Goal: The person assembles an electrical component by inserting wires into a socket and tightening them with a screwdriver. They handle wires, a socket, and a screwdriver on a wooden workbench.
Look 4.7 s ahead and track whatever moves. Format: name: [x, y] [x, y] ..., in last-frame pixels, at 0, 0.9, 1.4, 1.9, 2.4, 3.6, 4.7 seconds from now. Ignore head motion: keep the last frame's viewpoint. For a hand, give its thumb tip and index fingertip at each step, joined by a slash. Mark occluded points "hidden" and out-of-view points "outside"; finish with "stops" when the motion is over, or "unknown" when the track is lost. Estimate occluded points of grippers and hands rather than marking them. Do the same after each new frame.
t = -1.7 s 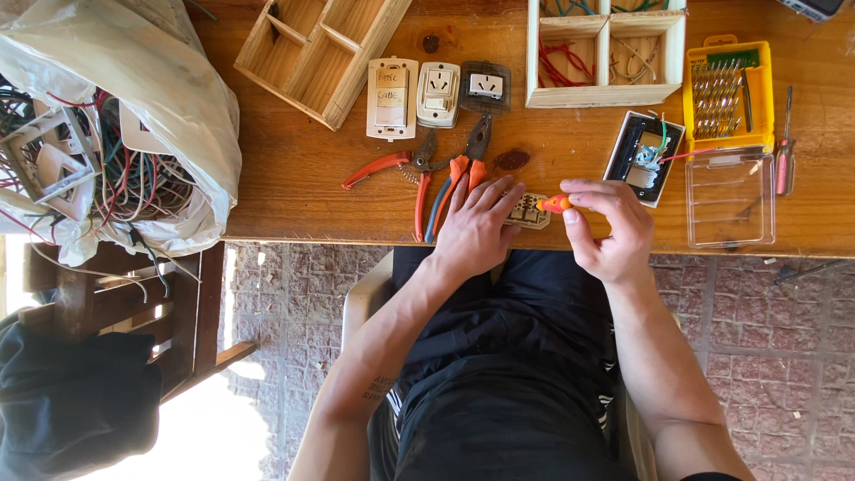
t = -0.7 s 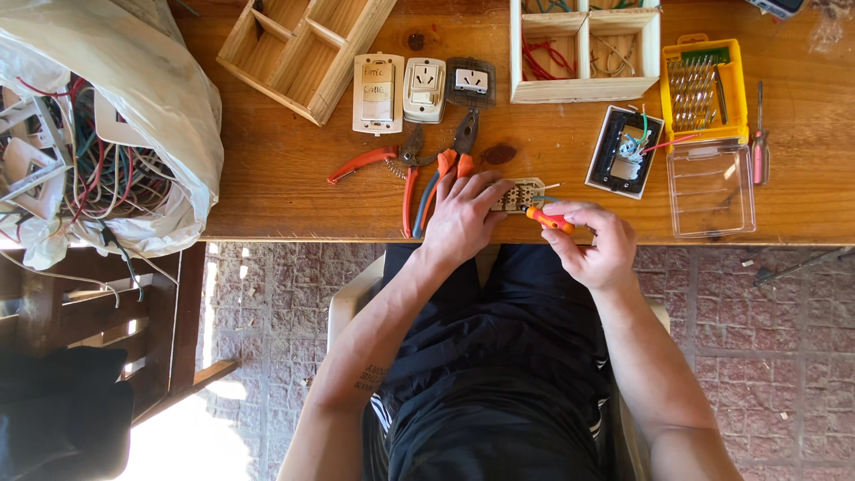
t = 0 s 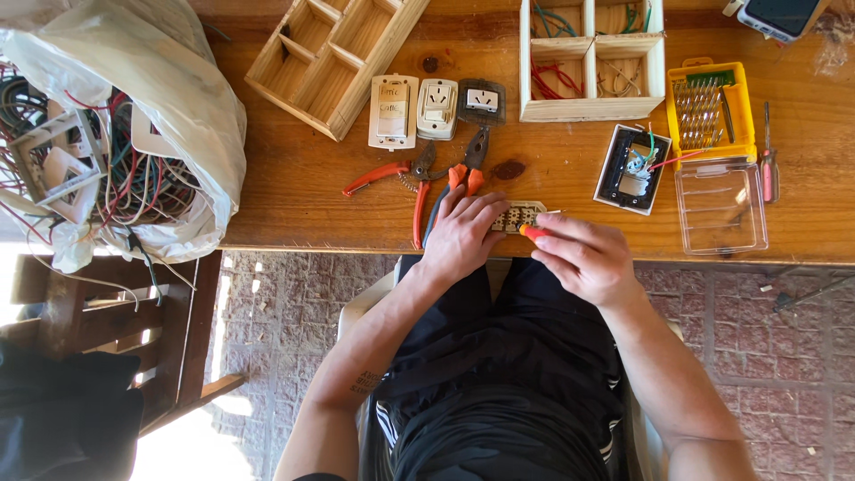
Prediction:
right hand: [531, 249]/[535, 241] [532, 241]/[543, 231] [532, 240]/[527, 233] [537, 243]/[524, 240] [533, 245]/[553, 234] [533, 243]/[518, 241] [542, 242]/[521, 242]

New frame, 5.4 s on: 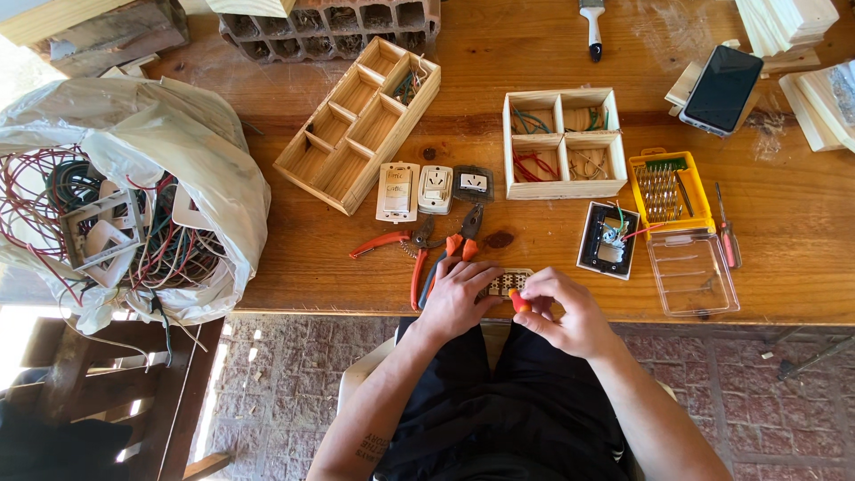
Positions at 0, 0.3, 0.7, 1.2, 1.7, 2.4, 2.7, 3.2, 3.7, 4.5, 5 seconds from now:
orange-handled screwdriver: [520, 302] [516, 296] [521, 303] [533, 295] [536, 291] [519, 292] [515, 300] [513, 290] [515, 291] [527, 306] [531, 308]
right hand: [517, 314]/[521, 297] [515, 315]/[517, 308] [514, 321]/[527, 304] [526, 304]/[547, 292] [530, 300]/[551, 289] [520, 305]/[530, 309] [522, 315]/[515, 305] [530, 312]/[515, 313] [515, 320]/[517, 318] [520, 328]/[530, 305] [508, 325]/[511, 297]

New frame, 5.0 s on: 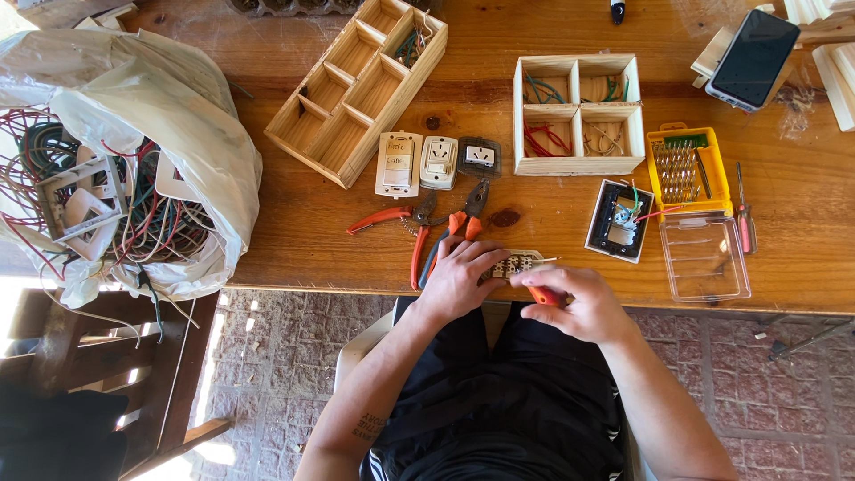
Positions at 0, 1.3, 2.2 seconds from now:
orange-handled screwdriver: [538, 293] [532, 288] [500, 323]
right hand: [513, 310]/[518, 281] [511, 294]/[522, 282] [516, 282]/[523, 277]

